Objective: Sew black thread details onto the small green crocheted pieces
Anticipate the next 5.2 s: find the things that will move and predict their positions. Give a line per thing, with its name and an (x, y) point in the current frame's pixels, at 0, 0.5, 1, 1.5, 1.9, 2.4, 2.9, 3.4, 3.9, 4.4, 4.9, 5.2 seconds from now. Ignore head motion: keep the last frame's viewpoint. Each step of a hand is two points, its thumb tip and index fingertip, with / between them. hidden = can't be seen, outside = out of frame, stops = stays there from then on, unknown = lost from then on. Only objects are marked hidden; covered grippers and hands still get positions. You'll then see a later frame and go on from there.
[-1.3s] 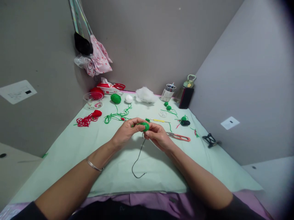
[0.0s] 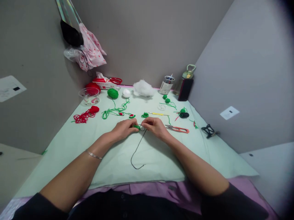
small green crocheted piece: (137, 127) (137, 127) (132, 116) (136, 120) (134, 121) (138, 119) (141, 122) (134, 111) (137, 113) stops
needle with black thread: (136, 149) (138, 143) (160, 112) (146, 125) (156, 109) (157, 108) (164, 106) (144, 141) (142, 134) (144, 130) stops
left hand: (138, 129)/(136, 129) (142, 128)/(138, 129) (136, 114)/(134, 116) (140, 117)/(138, 120) (138, 115)/(138, 120) (138, 115)/(142, 117) (142, 126)/(141, 121) (136, 115)/(133, 109) (141, 116)/(138, 110) stops
right hand: (141, 124)/(142, 126) (151, 112)/(151, 113) (193, 96)/(198, 99) (150, 118)/(148, 124) (171, 100)/(172, 103) (170, 102)/(172, 103) (181, 98)/(183, 102) (154, 135)/(146, 137) (149, 119)/(146, 122) (147, 121)/(146, 124) stops

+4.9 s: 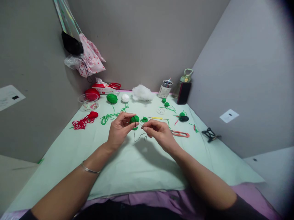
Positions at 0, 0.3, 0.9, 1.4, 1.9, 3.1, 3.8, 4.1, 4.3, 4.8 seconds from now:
small green crocheted piece: (135, 120) (135, 120) (136, 120) (139, 120) (137, 121) (139, 122) (139, 123) (140, 127) (140, 130) (143, 136)
needle with black thread: (142, 134) (141, 136) (141, 133) (140, 131) (140, 133) (141, 133) (141, 132) (141, 139) (141, 141) (157, 130)
left hand: (139, 123)/(136, 117) (140, 123)/(135, 117) (140, 123)/(135, 118) (141, 124)/(137, 121) (140, 123)/(136, 120) (144, 126)/(139, 122) (142, 126)/(142, 121) (144, 132)/(143, 127) (144, 134)/(146, 130) (145, 139)/(148, 135)
right hand: (143, 128)/(143, 129) (143, 128)/(143, 129) (143, 128)/(143, 128) (143, 127)/(143, 129) (145, 127)/(140, 126) (144, 126)/(145, 129) (147, 122)/(146, 123) (144, 127)/(144, 129) (144, 129)/(145, 130) (172, 105)/(172, 109)

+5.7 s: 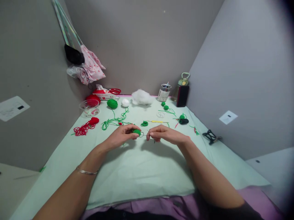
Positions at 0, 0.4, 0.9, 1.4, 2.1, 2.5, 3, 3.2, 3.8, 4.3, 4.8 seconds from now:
small green crocheted piece: (137, 132) (139, 132) (136, 125) (135, 123) (137, 126) (138, 126) (139, 127) (139, 127) (138, 126) (138, 127) (136, 126)
needle with black thread: (147, 136) (152, 135) (154, 138) (148, 142) (147, 142) (147, 142) (147, 142) (146, 142) (146, 141) (145, 141) (140, 141)
left hand: (139, 135)/(141, 132) (141, 135)/(142, 131) (139, 128)/(139, 122) (136, 123)/(137, 119) (138, 126)/(139, 122) (139, 128)/(141, 124) (139, 127)/(141, 124) (139, 127)/(141, 124) (140, 127)/(139, 123) stops
right hand: (149, 134)/(149, 141) (155, 120)/(155, 126) (157, 128)/(151, 129) (150, 128)/(148, 129) (145, 131)/(145, 133) (145, 131)/(145, 134) (143, 131)/(143, 133) (143, 131)/(143, 133) (143, 132)/(145, 133) (142, 132)/(143, 132) (146, 128)/(147, 129)

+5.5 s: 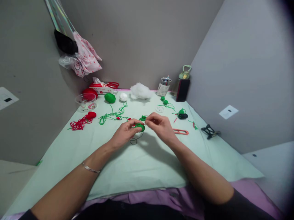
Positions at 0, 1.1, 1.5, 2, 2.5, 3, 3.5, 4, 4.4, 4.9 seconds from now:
small green crocheted piece: (140, 127) (134, 125) (135, 122) (133, 120) (134, 120) (139, 126) (138, 124) (116, 113) (131, 119) (136, 121)
needle with black thread: (137, 138) (153, 129) (152, 131) (145, 133) (140, 139) (156, 129) (147, 136) (154, 112) (162, 127) (145, 135)
left hand: (143, 128)/(144, 126) (135, 124)/(141, 121) (135, 123)/(138, 119) (134, 120)/(136, 117) (136, 121)/(135, 118) (139, 127)/(141, 124) (139, 127)/(141, 121) (119, 114)/(117, 110) (132, 121)/(131, 116) (137, 124)/(138, 118)
right hand: (147, 120)/(148, 122) (154, 117)/(150, 124) (155, 115)/(154, 120) (148, 119)/(149, 121) (139, 126)/(140, 130) (155, 124)/(155, 126) (146, 126)/(145, 128) (208, 93)/(202, 99) (208, 95)/(202, 102) (149, 124)/(145, 126)

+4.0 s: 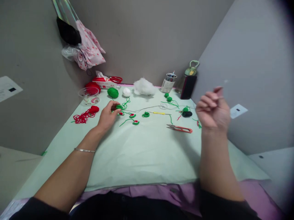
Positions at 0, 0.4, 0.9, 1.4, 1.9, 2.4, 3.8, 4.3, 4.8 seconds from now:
small green crocheted piece: (119, 108) (134, 114) (140, 117) (141, 119) (143, 121) (142, 121) (133, 116) (135, 114) (140, 120)
needle with black thread: (158, 108) (166, 124) (148, 131) (148, 132) (150, 133) (149, 133) (155, 117) (156, 122) (143, 129)
left hand: (122, 109)/(120, 105) (135, 116)/(135, 112) (140, 120)/(142, 114) (141, 122)/(144, 115) (143, 123)/(146, 117) (143, 123)/(143, 118) (134, 119)/(134, 116) (137, 117)/(134, 112) (144, 125)/(142, 114)
right hand: (218, 89)/(212, 96) (219, 90)/(211, 98) (153, 120)/(148, 122) (153, 121)/(148, 123) (150, 122)/(148, 123) (147, 122)/(147, 122) (185, 103)/(181, 106) (183, 100)/(184, 92) (144, 122)/(144, 126)

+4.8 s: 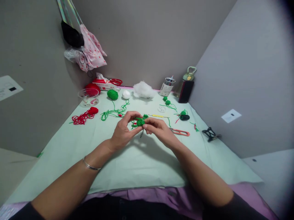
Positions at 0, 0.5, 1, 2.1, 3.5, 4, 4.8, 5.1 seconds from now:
small green crocheted piece: (140, 122) (144, 123) (138, 118) (136, 115) (140, 117) (139, 117) (137, 119) (142, 125)
needle with black thread: (142, 131) (144, 133) (141, 128) (144, 125) (144, 129) (143, 130) (141, 132) (140, 136)
left hand: (144, 127)/(141, 116) (144, 127)/(145, 119) (139, 121)/(139, 115) (139, 118)/(136, 112) (143, 121)/(136, 117) (143, 122)/(141, 115) (142, 123)/(142, 117) (144, 128)/(145, 122)
right hand: (143, 125)/(144, 128) (147, 120)/(149, 130) (141, 129)/(141, 134) (147, 124)/(147, 127) (144, 124)/(145, 127) (145, 125)/(145, 128) (145, 121)/(145, 121) (146, 122)/(147, 124)

